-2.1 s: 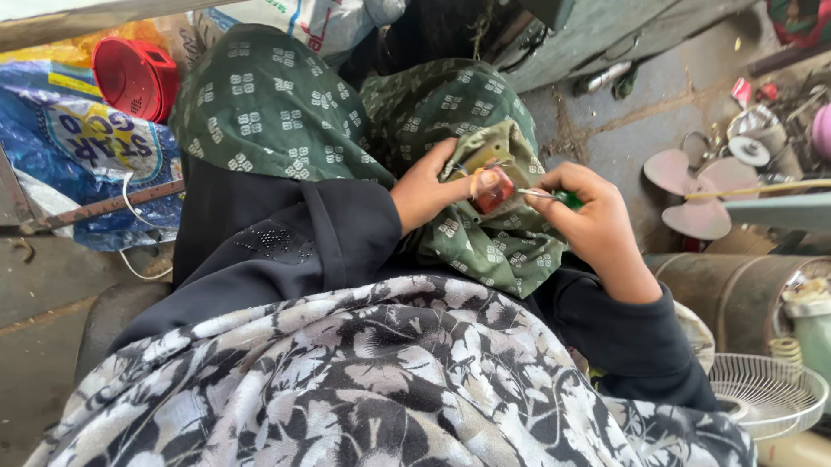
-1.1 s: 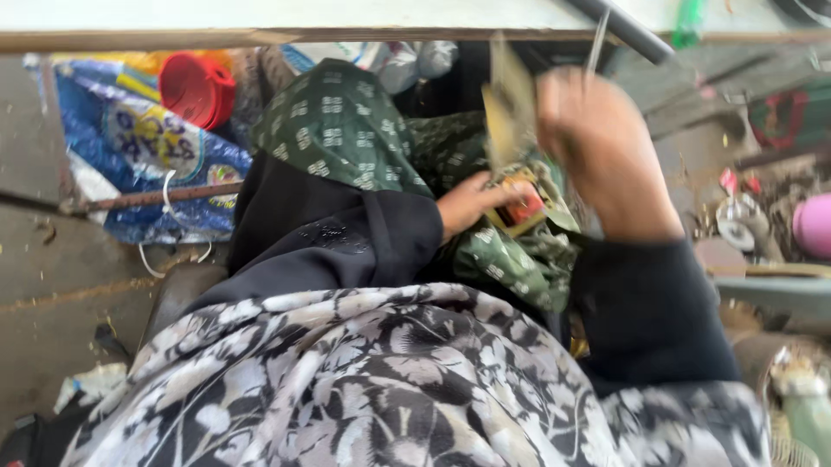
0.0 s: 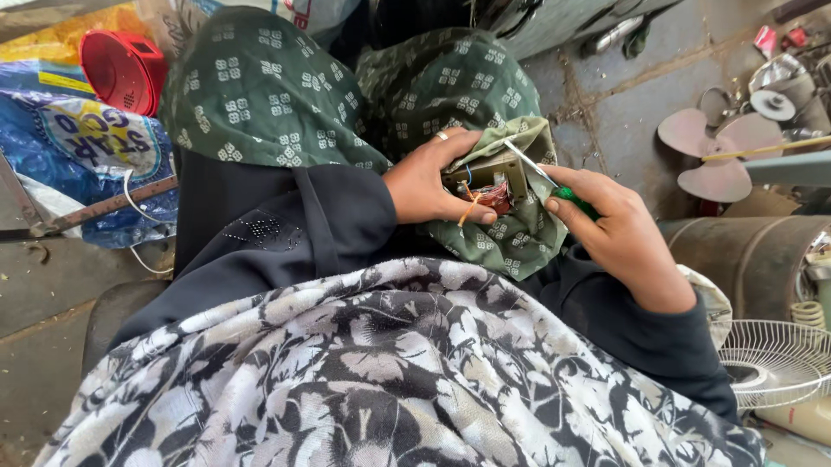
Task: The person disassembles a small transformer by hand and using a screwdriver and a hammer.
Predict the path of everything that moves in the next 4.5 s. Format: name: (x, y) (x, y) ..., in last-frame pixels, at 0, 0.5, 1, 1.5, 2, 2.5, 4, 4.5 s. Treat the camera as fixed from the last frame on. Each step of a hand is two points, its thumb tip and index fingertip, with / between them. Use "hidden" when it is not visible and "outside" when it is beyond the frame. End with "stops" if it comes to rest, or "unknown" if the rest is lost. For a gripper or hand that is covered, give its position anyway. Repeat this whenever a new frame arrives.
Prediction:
small transformer with copper coil: (490, 187) (483, 179) (467, 147) (466, 148) (468, 147) (472, 162) (478, 160) (483, 169)
small green-handled screwdriver: (556, 187) (571, 183) (540, 196) (543, 192) (541, 182) (530, 186) (525, 176) (534, 177)
left hand: (487, 223)/(494, 142) (486, 211)/(487, 142) (459, 137)/(473, 128) (457, 133)/(478, 132) (468, 146)/(475, 143) (476, 176)/(476, 133) (496, 192)/(464, 138) (500, 187)/(465, 131)
right hand: (550, 204)/(549, 167) (565, 200)/(559, 170) (551, 220)/(536, 183) (549, 209)/(537, 173) (542, 204)/(535, 167) (547, 212)/(534, 182) (541, 208)/(532, 172) (553, 214)/(545, 178)

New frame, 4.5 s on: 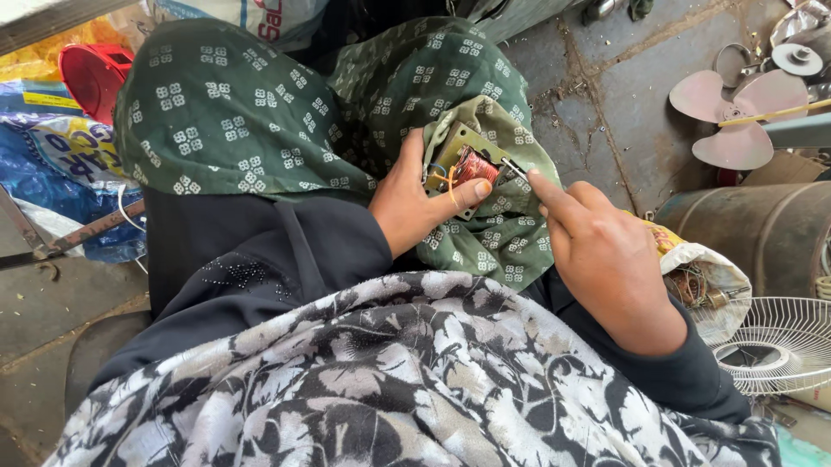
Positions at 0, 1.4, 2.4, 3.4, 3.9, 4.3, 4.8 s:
small transformer with copper coil: (469, 169) (461, 169) (444, 154) (452, 156) (435, 157) (463, 194) (465, 214)
small green-handled screwdriver: (522, 174) (511, 173) (495, 164) (492, 150) (515, 172) (512, 190) (559, 205)
left hand: (486, 187)/(449, 129) (476, 182)/(442, 127) (433, 133)/(459, 134) (460, 154)/(445, 137) (433, 136)/(448, 139) (467, 232)/(469, 150) (470, 249)/(477, 164)
right hand: (545, 212)/(534, 175) (534, 216)/(521, 176) (513, 197)/(508, 158) (509, 181)/(503, 142) (534, 206)/(524, 170) (541, 218)/(520, 188) (572, 223)/(543, 196)

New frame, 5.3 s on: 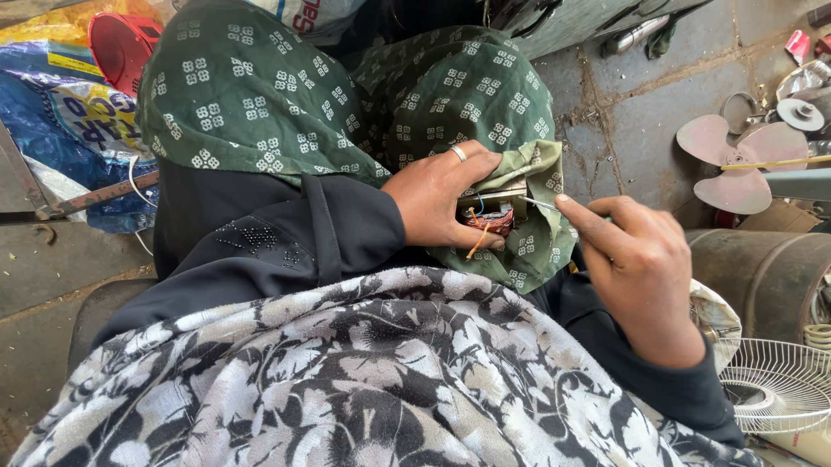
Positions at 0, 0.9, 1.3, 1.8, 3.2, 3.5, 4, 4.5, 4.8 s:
small transformer with copper coil: (492, 209) (490, 186) (491, 188) (487, 185) (485, 181) (486, 176) (485, 191) (492, 173) (487, 180)
small green-handled screwdriver: (558, 208) (520, 179) (526, 178) (525, 169) outside stops
hammer with dark handle: hidden hidden hidden hidden hidden (605, 168) (615, 219) (738, 261) (780, 257)
left hand: (496, 247)/(503, 158) (506, 216)/(477, 145) (508, 216)/(478, 145) (505, 203)/(473, 142) (494, 203)/(482, 93) (493, 199)/(487, 126) (500, 195)/(499, 131) stops
right hand: (583, 233)/(560, 200) (539, 209)/(531, 168) (544, 217)/(535, 179) (536, 195)/(533, 164) outside (591, 209)/(613, 174) (605, 268)/(625, 226) (673, 311)/(696, 269) (663, 270)/(646, 263)

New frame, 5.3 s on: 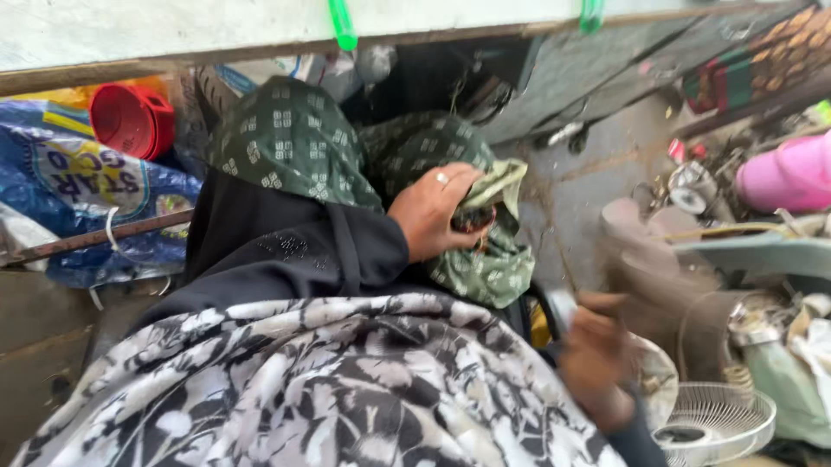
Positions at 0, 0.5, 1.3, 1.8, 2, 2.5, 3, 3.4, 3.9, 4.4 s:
small transformer with copper coil: (474, 217) (469, 218) (466, 208) (468, 207) (474, 210) (457, 202) (485, 214) (473, 215) (469, 215) (466, 206)
small green-handled screwdriver: (341, 21) (341, 21) (341, 21) (341, 21) (341, 21) outside (536, 230) (527, 240) (511, 216) (504, 220)
hammer with dark handle: (636, 285) (642, 230) (592, 236) (584, 57) (582, 2) (604, 51) stops
left hand: (484, 230)/(483, 168) (477, 235)/(476, 146) (477, 228)/(466, 146) (474, 234)/(452, 139) (478, 241)/(457, 147) (480, 243)/(460, 146) (495, 244)/(471, 161) (482, 246)/(480, 162) (482, 242)/(466, 176) (480, 229)/(470, 182)
right hand: (584, 301)/(594, 281) (618, 277)/(648, 229) (575, 274)/(596, 232) (535, 41)/(548, 19) outside outside (540, 246)/(539, 218) (524, 256)/(524, 222) (515, 244)/(511, 210) (502, 235)/(502, 201)

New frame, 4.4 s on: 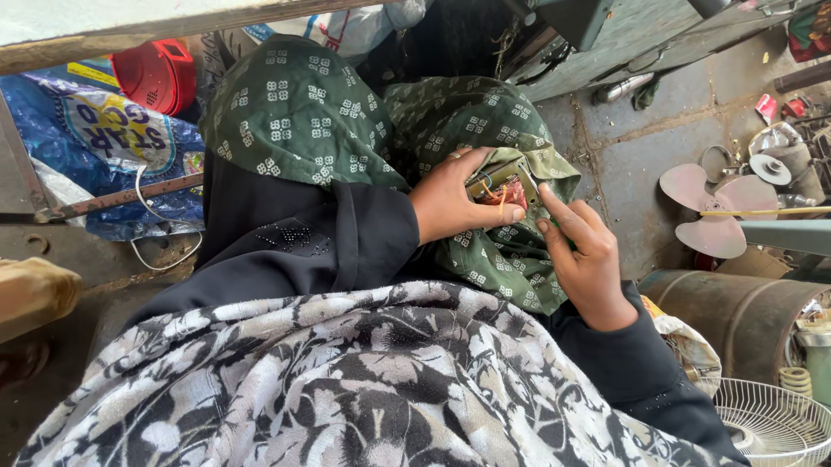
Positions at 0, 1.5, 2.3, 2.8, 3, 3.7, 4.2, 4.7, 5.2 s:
small transformer with copper coil: (504, 189) (509, 201) (506, 195) (513, 207) (516, 217) (516, 228) (516, 228) (518, 236) (514, 218)
small green-handled screwdriver: (545, 208) (542, 208) (541, 217) (593, 235) (579, 217) (574, 229) (572, 228) (553, 234) (556, 226)
left hand: (517, 216)/(509, 162) (528, 227)/(506, 163) (522, 205)/(515, 171) (524, 242)/(519, 157) (523, 252)/(532, 149) (509, 257)/(551, 193) (508, 257)/(552, 193) (514, 256)/(556, 207) (513, 255)/(546, 182)
right hand: (542, 223)/(545, 186) (540, 226)/(542, 192) (530, 222)/(540, 187) (573, 233)/(576, 221) (555, 216)/(559, 196) (593, 246)/(575, 215) (592, 247)/(574, 213) (581, 251)/(563, 224) (540, 235)/(553, 226)

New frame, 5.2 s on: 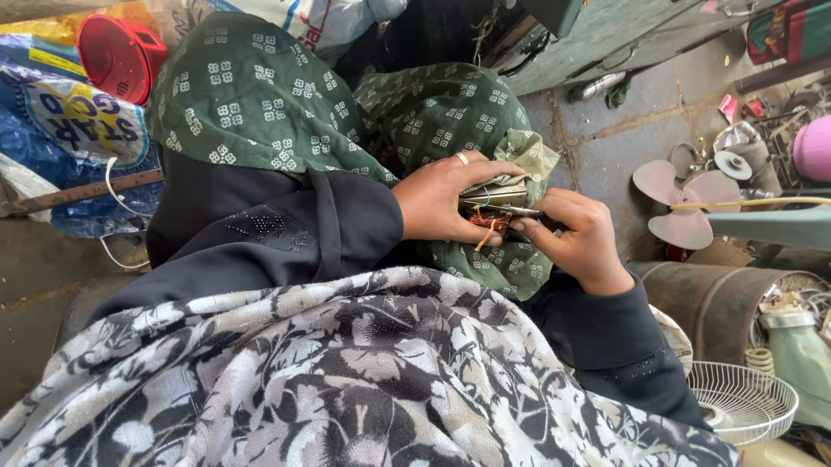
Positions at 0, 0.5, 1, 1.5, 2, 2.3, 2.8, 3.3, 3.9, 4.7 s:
small transformer with copper coil: (492, 208) (492, 203) (490, 213) (485, 217) (487, 224) (494, 212) (487, 205) (497, 206) stops
small green-handled screwdriver: (535, 215) (543, 219) (538, 217) (638, 130) outside (582, 183) (544, 220) (545, 224) (550, 217) (550, 217)
brass-colored lamination plate: (506, 209) (499, 193) (497, 205) (563, 137) outside hidden hidden hidden hidden hidden
left hand: (492, 245)/(523, 170) (496, 243)/(517, 165) (494, 246)/(517, 170) (486, 255)/(512, 181) (498, 253)/(506, 166) (500, 250)/(502, 171) (498, 213)/(482, 178) (501, 198)/(488, 178) (487, 182)/(489, 175) (484, 197)/(483, 176)
right hand: (519, 225)/(532, 215) (522, 211)/(528, 190) (522, 212)/(522, 193) (584, 145)/(586, 134) (491, 1)/outside (555, 192)/(554, 176) (518, 238)/(528, 194) (520, 242)/(536, 187) (530, 229)/(545, 183) (528, 227)/(544, 186)

